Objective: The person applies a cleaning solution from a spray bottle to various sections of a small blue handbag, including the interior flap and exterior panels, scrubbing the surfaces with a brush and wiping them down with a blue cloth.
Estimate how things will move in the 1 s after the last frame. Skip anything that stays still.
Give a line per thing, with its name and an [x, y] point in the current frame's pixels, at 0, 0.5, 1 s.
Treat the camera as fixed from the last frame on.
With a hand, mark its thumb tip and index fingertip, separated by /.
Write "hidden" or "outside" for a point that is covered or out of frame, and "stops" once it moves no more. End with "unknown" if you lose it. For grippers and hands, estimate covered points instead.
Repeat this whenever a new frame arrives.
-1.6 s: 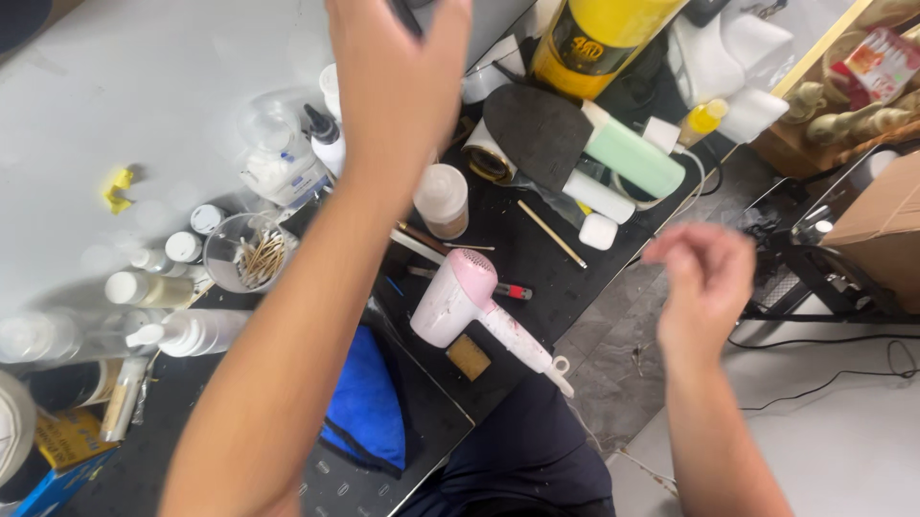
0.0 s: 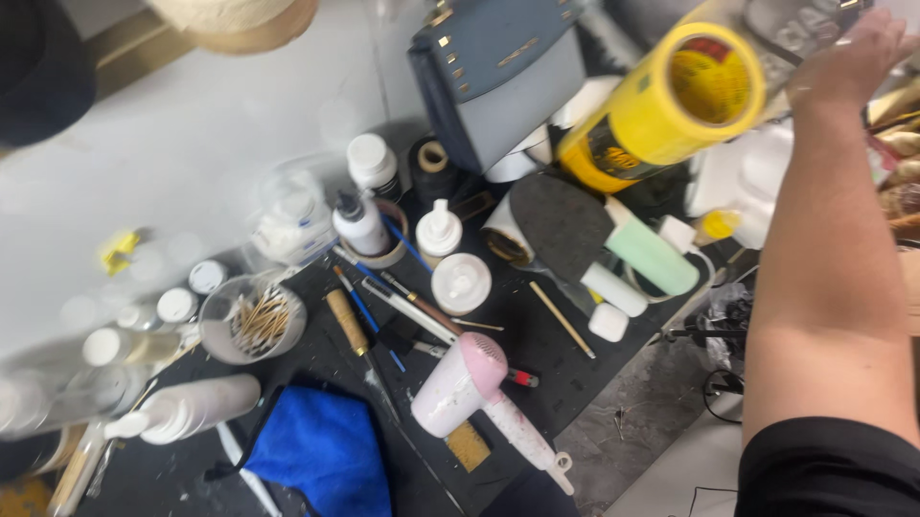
dark bag strap with metal chain: [848, 17] [859, 88] [657, 187]
left hand: outside/[382, 493] outside/[438, 481] [629, 373]/[561, 280]
right hand: [846, 21]/[885, 6] outside [666, 155]/[676, 153]

